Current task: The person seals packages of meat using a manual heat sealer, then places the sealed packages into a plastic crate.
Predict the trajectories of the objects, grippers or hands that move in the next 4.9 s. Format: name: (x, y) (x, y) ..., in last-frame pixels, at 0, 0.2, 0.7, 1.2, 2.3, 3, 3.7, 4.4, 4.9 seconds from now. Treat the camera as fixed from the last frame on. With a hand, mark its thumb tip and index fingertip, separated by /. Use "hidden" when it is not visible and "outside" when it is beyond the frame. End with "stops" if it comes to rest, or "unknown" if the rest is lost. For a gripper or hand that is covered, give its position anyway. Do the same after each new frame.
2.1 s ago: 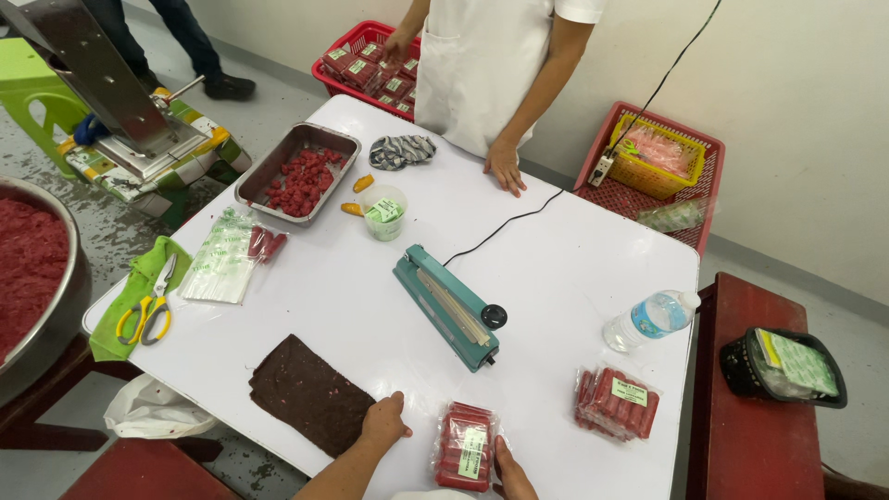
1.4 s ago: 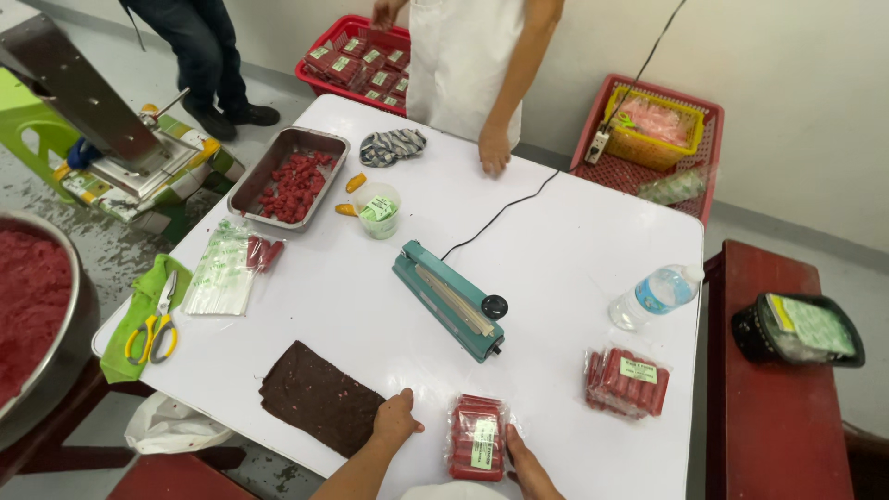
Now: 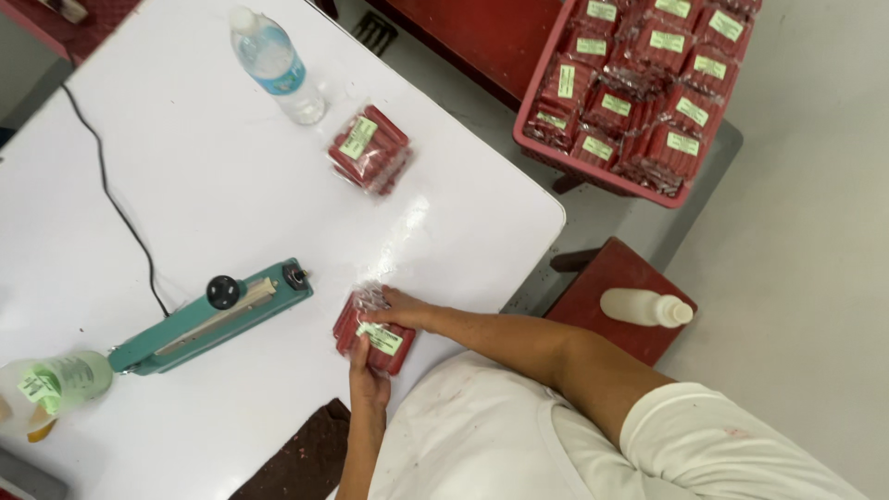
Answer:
stack of sausage packages: (374, 332) (375, 330) (518, 207) (622, 117) (638, 84) (645, 97) stops
labelled sausage package: (367, 144) (367, 144) (367, 144) (367, 144) (367, 144) (367, 144) (367, 144) (383, 187) (359, 360)
left hand: (364, 333)/(363, 319) (369, 327)/(366, 316) (521, 208)/(507, 191) (619, 120)/(617, 122) (619, 87)/(597, 75) (631, 104)/(601, 79) (589, 173)/(571, 142) (365, 193)/(372, 192) (349, 361)/(347, 337)
right hand: (360, 318)/(386, 288) (363, 319)/(387, 287) (523, 200)/(538, 166) (624, 120)/(626, 95) (630, 124)/(641, 90) (684, 129)/(726, 108) (712, 120)/(743, 116) (391, 171)/(381, 148) (362, 334)/(352, 309)

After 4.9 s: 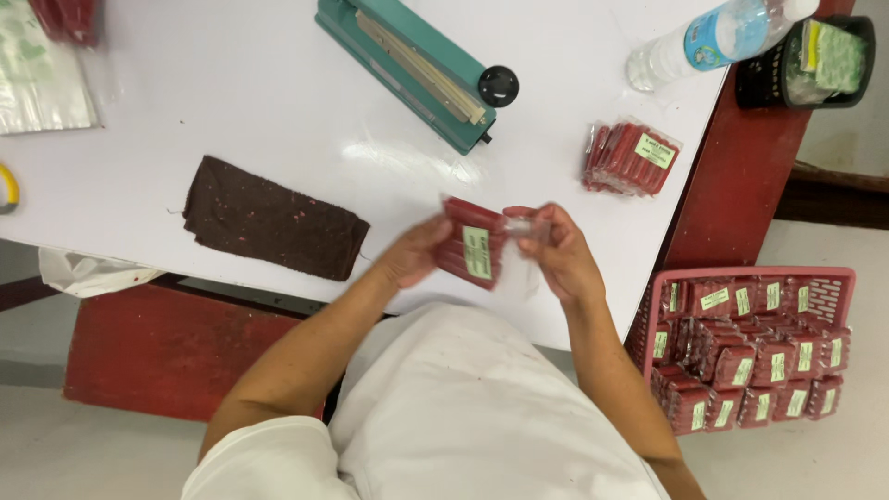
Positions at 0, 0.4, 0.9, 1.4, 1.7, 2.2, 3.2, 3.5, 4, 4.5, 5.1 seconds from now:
labelled sausage package: (472, 244) (422, 188) (402, 96) (404, 92) (403, 90) (403, 94) (458, 215) stops
labelled sausage package: (643, 158) (643, 158) (643, 158) (643, 158) (643, 158) (643, 158) (643, 158) (632, 161) (556, 232) (430, 169) (392, 81)
left hand: (457, 231)/(472, 215) (424, 173)/(429, 160) (385, 89)/(386, 81) (396, 91)/(385, 78) (394, 94)/(383, 80) (390, 92)/(389, 79) (448, 230)/(412, 214) (470, 280)/(468, 260) (541, 192)/(546, 195) (433, 149)/(437, 144) (376, 72)/(388, 70)
right hand: (515, 243)/(531, 221) (517, 142)/(546, 90) (488, 68)/(482, 18) (498, 96)/(487, 31) (499, 94)/(486, 31) (501, 93)/(480, 31) (515, 196)/(520, 161) (618, 170)/(652, 115) (573, 210)/(567, 185) (530, 94)/(545, 63) (499, 92)/(493, 41)

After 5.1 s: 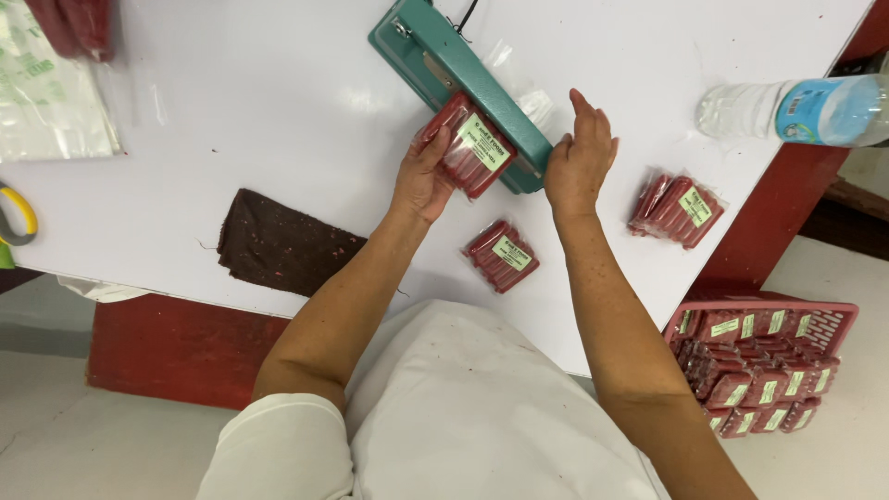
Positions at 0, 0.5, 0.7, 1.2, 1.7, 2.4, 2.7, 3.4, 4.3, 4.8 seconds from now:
teal heat sealer: (465, 94) (465, 83) (466, 83) (470, 92) (496, 116) (496, 116) (496, 116) (496, 116) (463, 90) (466, 86)
labelled sausage package: (469, 146) (474, 137) (475, 136) (472, 140) (479, 261) (502, 247) (511, 255) stops
labelled sausage package: (685, 211) (685, 211) (685, 211) (685, 211) (685, 211) (675, 200) (649, 265) (505, 236) (468, 126) (466, 125)
left hand: (447, 125)/(455, 111) (453, 126)/(453, 112) (453, 125)/(453, 110) (458, 137)/(458, 114) (468, 256)/(463, 226) (481, 259)/(464, 276) (575, 290)/(560, 249) (501, 220)/(510, 202) (455, 122)/(456, 107) (453, 136)/(448, 112)
right hand: (574, 145)/(577, 90) (573, 138)/(571, 88) (575, 137)/(570, 87) (572, 135)/(573, 87) (489, 249)/(506, 209) (662, 216)/(705, 165) (648, 262)/(664, 242) (627, 182)/(646, 154) (576, 151)/(582, 76) (570, 144)/(563, 91)

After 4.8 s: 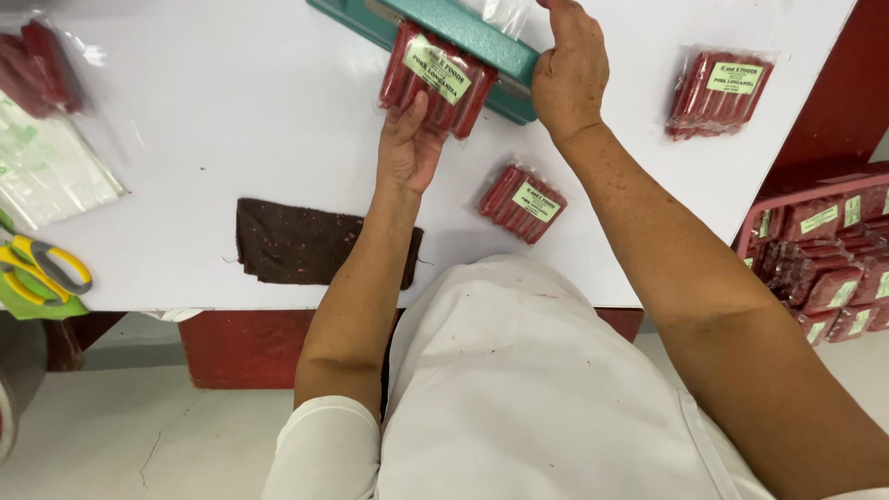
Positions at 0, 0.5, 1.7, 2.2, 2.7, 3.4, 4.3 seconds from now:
teal heat sealer: (438, 31) (472, 71) (460, 53) (460, 53) (450, 40) (430, 35) hidden
labelled sausage package: (436, 79) (469, 180) (530, 210) stops
labelled sausage package: (724, 90) (724, 90) (647, 177) (520, 225) (445, 76) (443, 84) (459, 175)
left hand: (426, 96)/(418, 68) (459, 185)/(448, 136) (644, 195)/(611, 149) (530, 208)/(531, 195) (413, 80)/(412, 56) (419, 81)/(419, 62) (453, 187)/(449, 147)
right hand: (566, 63)/(541, 2) (584, 87)/(580, 74) (672, 179)/(702, 142) (611, 187)/(619, 150) (560, 21)/outside (567, 42)/outside unknown

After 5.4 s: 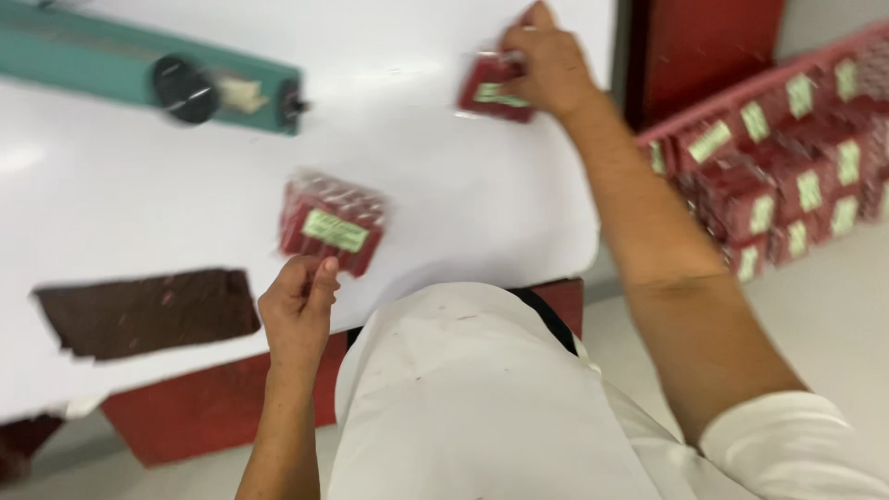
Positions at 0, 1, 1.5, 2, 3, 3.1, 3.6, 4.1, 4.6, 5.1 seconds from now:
labelled sausage package: (499, 87) (185, 260) (102, 128) (113, 125) (107, 196) (134, 253) (297, 271) (305, 252) (298, 261) (315, 242)
left hand: (328, 260)/(328, 280) (150, 229)/(191, 209) (69, 143)/(89, 116) (74, 137)/(106, 115) (115, 207)/(110, 168) (142, 264)/(132, 219) (281, 281)/(281, 266) (281, 241)/(278, 229) (277, 250)/(254, 233) (312, 228)/(317, 216)
right hand: (498, 86)/(501, 50) (277, 210)/(273, 155) (174, 45)/outside (240, 46)/outside (99, 45)/outside (121, 148)/(61, 84) (300, 272)/(278, 222) (272, 204)/(286, 184) (337, 235)/(339, 196) (310, 205)/(336, 183)

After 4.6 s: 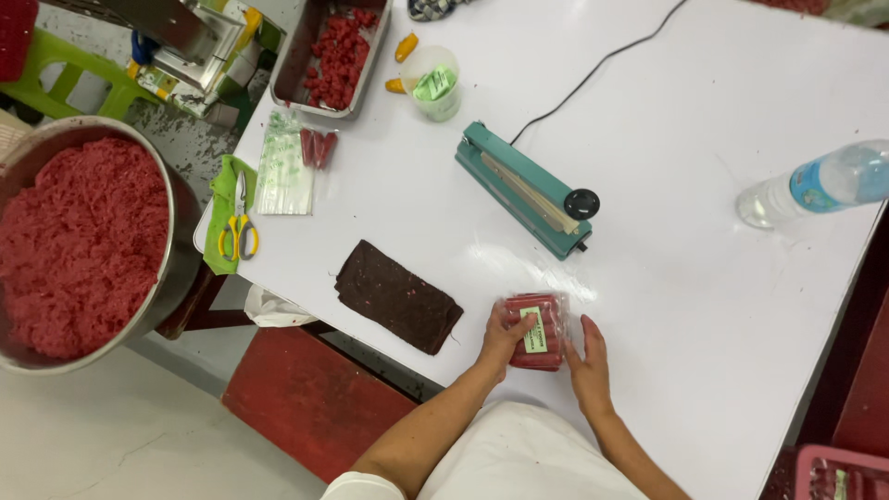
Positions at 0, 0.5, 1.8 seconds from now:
labelled sausage package: (533, 331) (542, 330) (694, 400)
left hand: (544, 311)/(514, 297) (553, 320)/(549, 318) (692, 426)/(735, 399)
right hand: (567, 336)/(580, 316) (568, 306)/(574, 310) (726, 437)/(700, 393)

